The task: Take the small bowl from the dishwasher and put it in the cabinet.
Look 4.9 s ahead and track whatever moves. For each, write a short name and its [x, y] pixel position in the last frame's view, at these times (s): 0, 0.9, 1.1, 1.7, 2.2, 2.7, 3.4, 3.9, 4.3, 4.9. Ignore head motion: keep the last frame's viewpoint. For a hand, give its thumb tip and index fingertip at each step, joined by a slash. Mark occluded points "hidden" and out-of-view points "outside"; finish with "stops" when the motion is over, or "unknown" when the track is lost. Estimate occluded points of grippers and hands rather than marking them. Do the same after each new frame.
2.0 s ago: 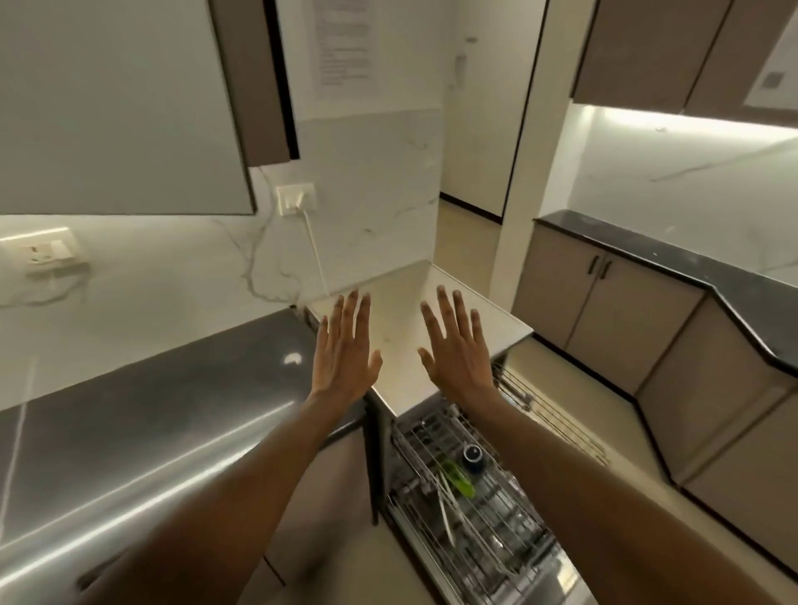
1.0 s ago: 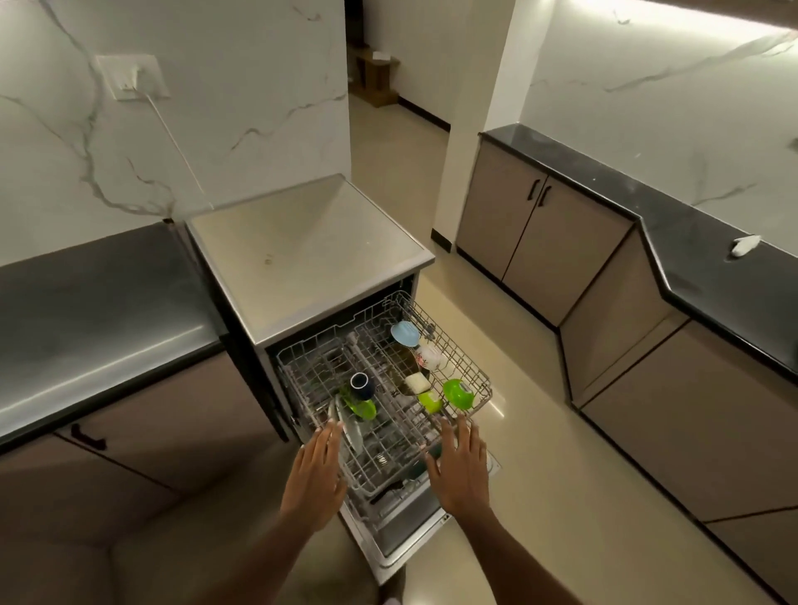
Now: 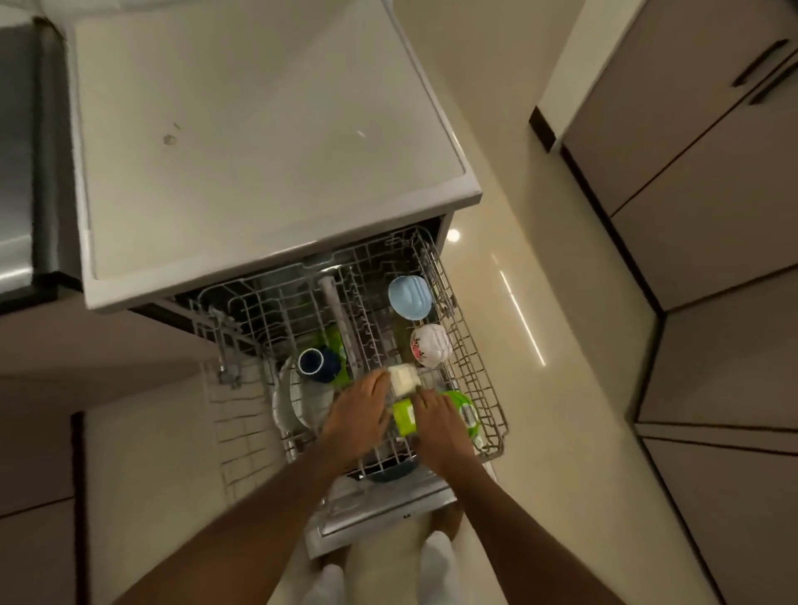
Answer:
small cream square bowl: [404, 379] [399, 376] [363, 395] [14, 472] hidden hidden hidden hidden hidden hidden
small lime green square bowl: [405, 417] [411, 411] [413, 399] [164, 437] outside hidden hidden hidden hidden hidden
left hand: [390, 404]/[385, 366] [402, 391]/[391, 353] [363, 414]/[356, 368] outside unknown
right hand: [415, 435]/[413, 389] [418, 432]/[415, 393] [410, 419]/[415, 379] [162, 487]/[171, 409] outside unknown

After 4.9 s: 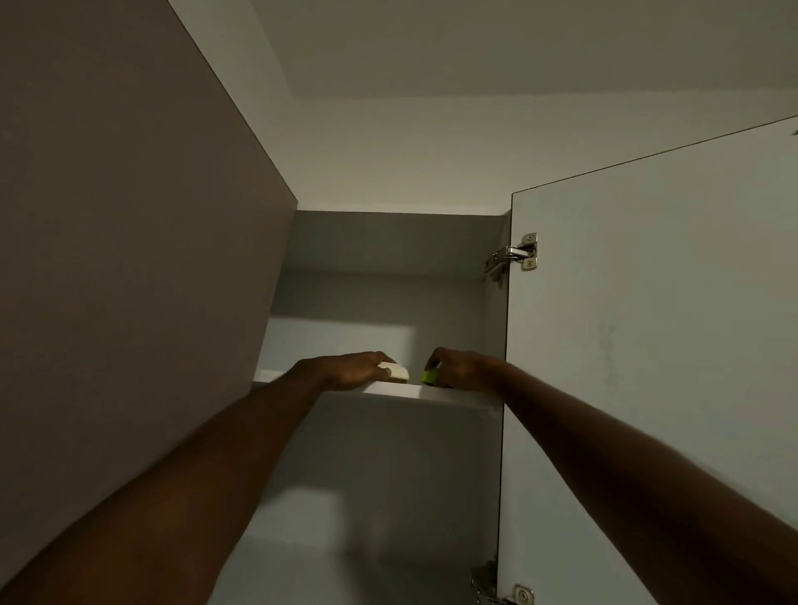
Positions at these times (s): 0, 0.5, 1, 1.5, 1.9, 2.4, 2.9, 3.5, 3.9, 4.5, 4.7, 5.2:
left hand: [388, 370]/[392, 364] [386, 363]/[382, 356] [390, 357]/[376, 341] [389, 398]/[373, 359] outside/[374, 579] unknown
right hand: [433, 377]/[434, 365] [422, 375]/[430, 367] [417, 362]/[439, 348] [413, 393]/[430, 353] outside/[474, 581] unknown

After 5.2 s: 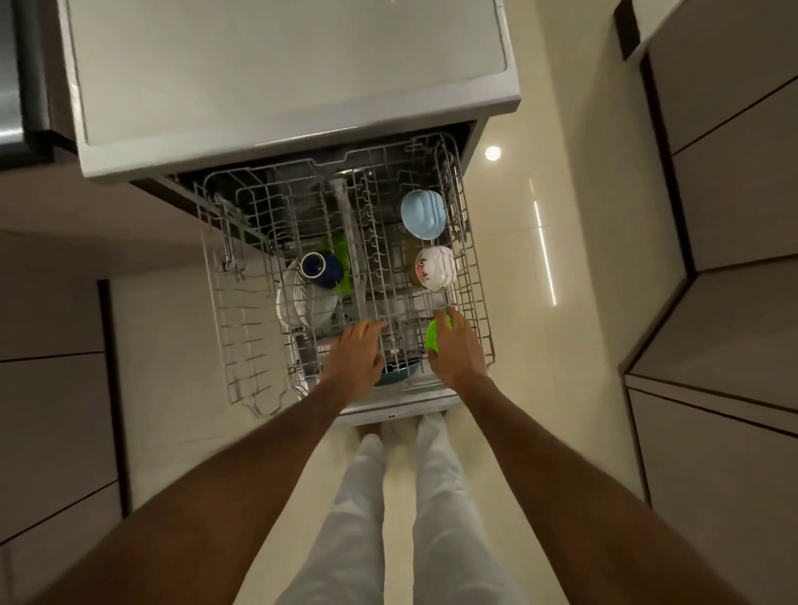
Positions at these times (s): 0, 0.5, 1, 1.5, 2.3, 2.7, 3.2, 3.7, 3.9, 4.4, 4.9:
white floral bowl: [435, 267] [435, 267] [443, 266] [409, 270] [189, 347] outside outside hidden hidden hidden hidden
round green bowl: [436, 334] [433, 339] [434, 342] [419, 341] [287, 330] outside outside hidden hidden hidden hidden
left hand: [380, 351]/[384, 320] [424, 291]/[430, 250] [437, 295]/[440, 247] [420, 297]/[399, 247] [206, 380]/[174, 329] outside unknown
right hand: [435, 352]/[439, 310] [448, 341]/[444, 311] [446, 333]/[441, 314] [412, 372]/[419, 313] [260, 377]/[295, 303] outside outside unknown

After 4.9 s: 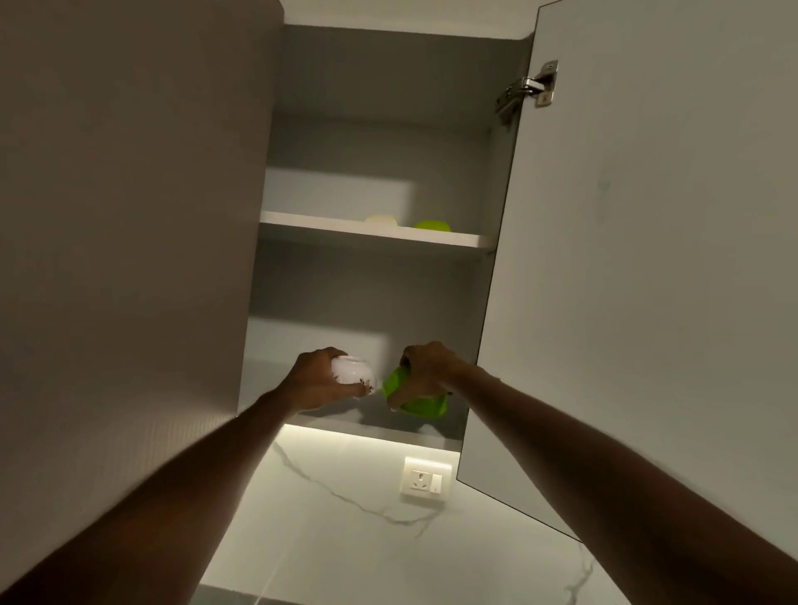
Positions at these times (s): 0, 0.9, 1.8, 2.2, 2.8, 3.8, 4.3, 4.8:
white floral bowl: [353, 373] [379, 392] stops
round green bowl: [415, 393] [429, 406] [436, 414] stops
left hand: [372, 389]/[351, 359] [392, 407]/[377, 379] [380, 400]/[378, 361] [407, 537]/[374, 468] outside unknown
right hand: [387, 403]/[407, 365] [417, 422]/[426, 399] [390, 402]/[410, 371] [411, 539]/[426, 467] outside unknown

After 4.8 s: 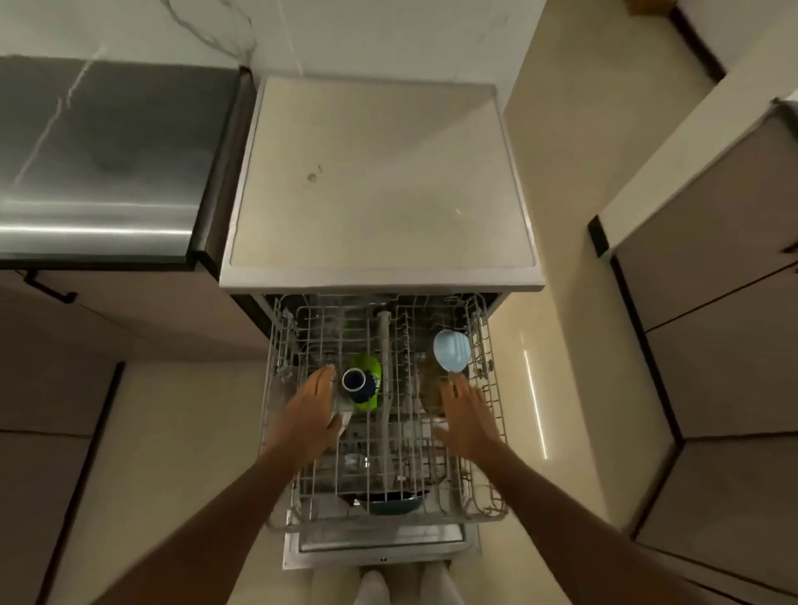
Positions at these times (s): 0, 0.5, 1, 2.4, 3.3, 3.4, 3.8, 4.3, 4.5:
dark blue cup: [358, 384] [362, 385] [363, 388] [62, 433] hidden hidden hidden hidden hidden
light blue bowl: [451, 351] [444, 354] [444, 358] [307, 393] outside outside outside hidden hidden
left hand: [340, 414]/[328, 365] [361, 404]/[354, 359] [363, 404]/[362, 367] [129, 467]/[56, 421] unknown
right hand: [432, 425]/[441, 383] [450, 366]/[439, 328] [452, 372]/[439, 331] [245, 471]/[319, 372] outside unknown

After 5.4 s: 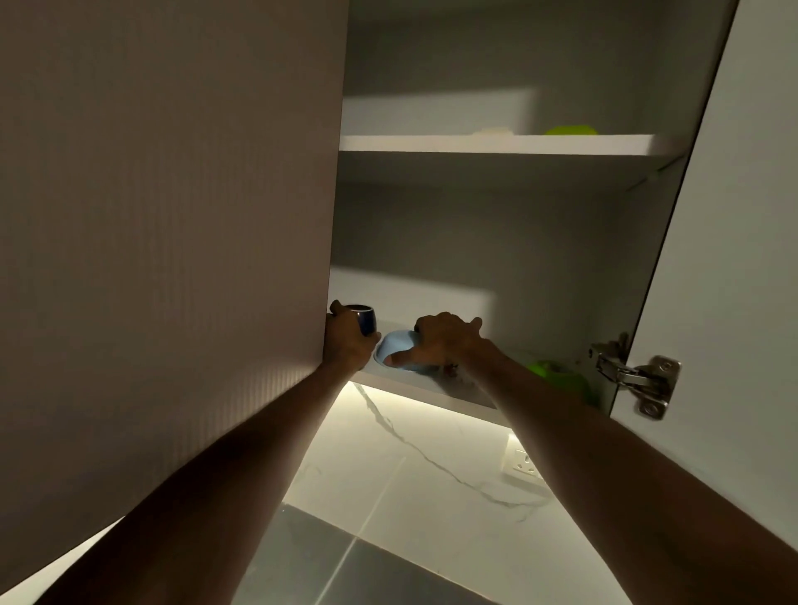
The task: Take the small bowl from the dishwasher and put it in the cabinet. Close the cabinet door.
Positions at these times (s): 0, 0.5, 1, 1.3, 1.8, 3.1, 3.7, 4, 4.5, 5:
dark blue cup: [359, 321] [374, 337] [374, 337] [374, 337] [374, 337] [374, 337] [374, 337] [374, 337] hidden hidden
light blue bowl: [399, 348] [417, 354] [417, 354] [417, 354] [417, 354] [417, 354] [417, 354] hidden hidden hidden
brown cabinet door with grey inner face: [729, 274] [729, 274] [729, 274] [729, 274] [729, 274] [729, 274] [734, 177] [671, 165] [538, 140] [455, 153]
left hand: [380, 338]/[344, 312] [390, 323]/[370, 282] [438, 347]/[413, 286] [475, 387]/[443, 304] outside unknown
right hand: [382, 361]/[418, 342] [423, 332]/[450, 304] [479, 368]/[495, 308] [534, 416]/[554, 328] outside unknown

